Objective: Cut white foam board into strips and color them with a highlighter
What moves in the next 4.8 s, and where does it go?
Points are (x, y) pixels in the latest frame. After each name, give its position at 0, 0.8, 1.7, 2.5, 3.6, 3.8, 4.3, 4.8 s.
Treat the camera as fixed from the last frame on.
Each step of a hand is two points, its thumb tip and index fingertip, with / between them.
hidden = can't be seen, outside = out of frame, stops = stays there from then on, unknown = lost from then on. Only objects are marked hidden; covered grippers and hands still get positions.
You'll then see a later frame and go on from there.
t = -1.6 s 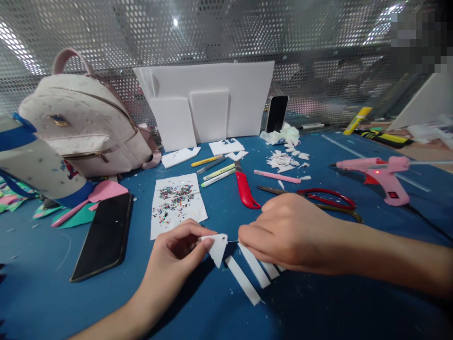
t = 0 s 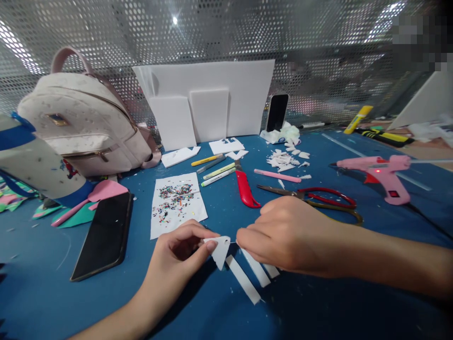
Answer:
white foam triangle with a black dot: (221, 250) (219, 248) (219, 249) (219, 249) (214, 232) (213, 232) (215, 236) (214, 231)
left hand: (217, 240)/(219, 244) (216, 237)/(218, 240) (216, 237)/(218, 241) (216, 237)/(219, 241) (209, 229)/(204, 226) stops
right hand: (253, 236)/(265, 250) (255, 237)/(265, 249) (249, 239)/(260, 248) (248, 242)/(257, 250) (208, 178)/(201, 166) (218, 221)/(205, 213) (213, 224)/(202, 223) (219, 215)/(212, 214)

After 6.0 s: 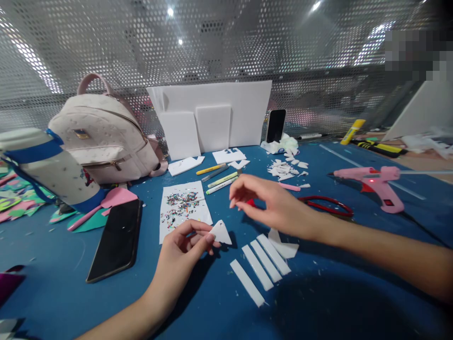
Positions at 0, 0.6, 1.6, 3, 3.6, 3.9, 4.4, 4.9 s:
white foam triangle with a black dot: (222, 233) (222, 234) (222, 234) (202, 290) (228, 278) stops
left hand: (217, 233)/(211, 233) (217, 232)/(212, 234) (216, 233)/(211, 235) (196, 313)/(202, 273) (233, 300)/(227, 253) unknown
right hand: (239, 201)/(235, 200) (280, 159)/(273, 156) (282, 157)/(274, 156) (288, 297)/(248, 248) (274, 303)/(248, 265) (277, 303)/(260, 304) (276, 292)/(257, 297) (272, 296)/(256, 284)

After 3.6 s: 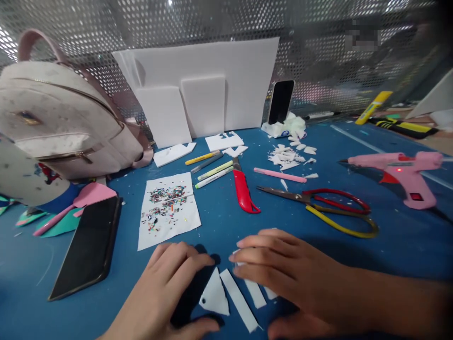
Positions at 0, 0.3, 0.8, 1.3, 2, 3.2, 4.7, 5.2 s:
white foam triangle with a black dot: (215, 296) (215, 296) (215, 296) (212, 294) (205, 278) (204, 273) (192, 259) (194, 256)
right hand: (270, 336)/(238, 283) outside/(252, 333) (272, 331)/(248, 324) (267, 332)/(247, 311) (200, 290)/(194, 263) (207, 244)/(212, 250) (209, 255)/(208, 257) (208, 256)/(208, 253)

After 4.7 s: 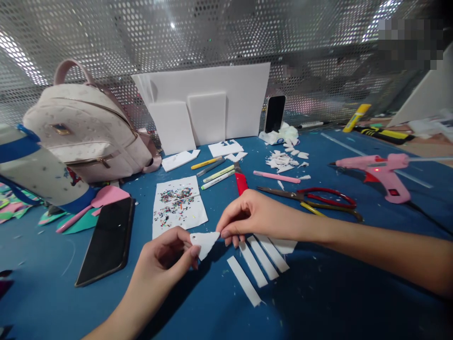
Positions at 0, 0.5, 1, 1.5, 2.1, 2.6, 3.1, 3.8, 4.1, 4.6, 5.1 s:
white foam triangle with a black dot: (205, 243) (204, 243) (203, 241) (200, 236) (200, 236) (198, 235) (199, 235) (211, 252) (213, 255) stops
left hand: (202, 245)/(194, 255) (201, 246)/(192, 255) (202, 241)/(192, 254) (197, 236)/(187, 250) (196, 236)/(187, 247) (194, 235)/(186, 246) (194, 235)/(186, 245) (203, 253)/(195, 261) (206, 254)/(201, 261) stops
right hand: (219, 237)/(218, 239) (218, 237)/(218, 236) (221, 223)/(224, 230) (223, 208)/(235, 207) (225, 220)/(231, 218) (226, 212)/(224, 218) (230, 214)/(236, 215) (231, 212)/(232, 212) (233, 211)/(222, 208) (228, 211)/(231, 205) (227, 206)/(219, 199)

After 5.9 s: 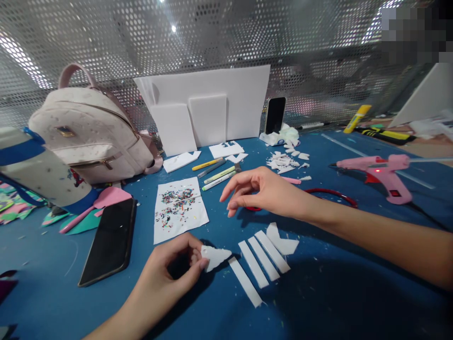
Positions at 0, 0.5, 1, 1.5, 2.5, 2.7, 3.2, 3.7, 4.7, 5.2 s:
white foam triangle with a black dot: (215, 256) (215, 256) (213, 254) (213, 254) (212, 253) (212, 254) (211, 256) (211, 269) (246, 268) (240, 246)
long white foam strip: (245, 281) (245, 281) (245, 281) (245, 281) (245, 281) (245, 281) (245, 281) (245, 281) (260, 283) (262, 293)
left hand: (206, 255)/(201, 264) (207, 254)/(202, 262) (205, 256)/(200, 263) (206, 253)/(201, 261) (204, 254)/(199, 260) (204, 255)/(199, 260) (201, 260)/(206, 248) (217, 281)/(215, 251) (250, 292)/(250, 258) (251, 288)/(262, 276)
right hand: (227, 205)/(222, 202) (226, 193)/(221, 203) (226, 205)/(216, 207) (228, 215)/(216, 207) (277, 137)/(274, 139) (277, 142)/(276, 145) (263, 188)/(251, 185) (282, 290)/(247, 238) (280, 274)/(267, 260) (272, 288)/(271, 282)

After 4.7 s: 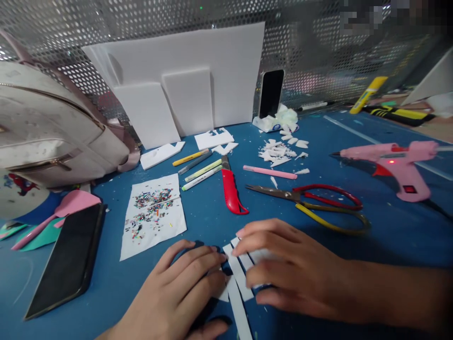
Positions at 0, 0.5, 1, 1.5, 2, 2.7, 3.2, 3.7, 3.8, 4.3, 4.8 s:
white foam triangle with a black dot: (223, 293) (217, 264) (216, 270) hidden hidden (217, 269) stops
long white foam strip: (239, 311) (240, 328) (243, 336) (244, 329) (244, 329) (241, 320) stops
left hand: (225, 325)/(229, 280) (227, 320)/(241, 304) (233, 327)/(242, 319) (229, 316)/(242, 309) (231, 309)/(243, 303) (222, 309)/(237, 308) (220, 308)/(235, 307) (218, 307)/(234, 307) (218, 307)/(234, 307) (216, 308)/(235, 308) (214, 310)/(234, 309)
right hand: (261, 307)/(248, 284) (251, 328)/(252, 313) (252, 313)/(250, 307) (252, 323)/(252, 312) (256, 314)/(256, 308) (266, 304)/(271, 299) (258, 305)/(264, 299) (258, 306)/(262, 303) (258, 301)/(252, 295) (266, 311)/(274, 306) (263, 323)/(265, 313)

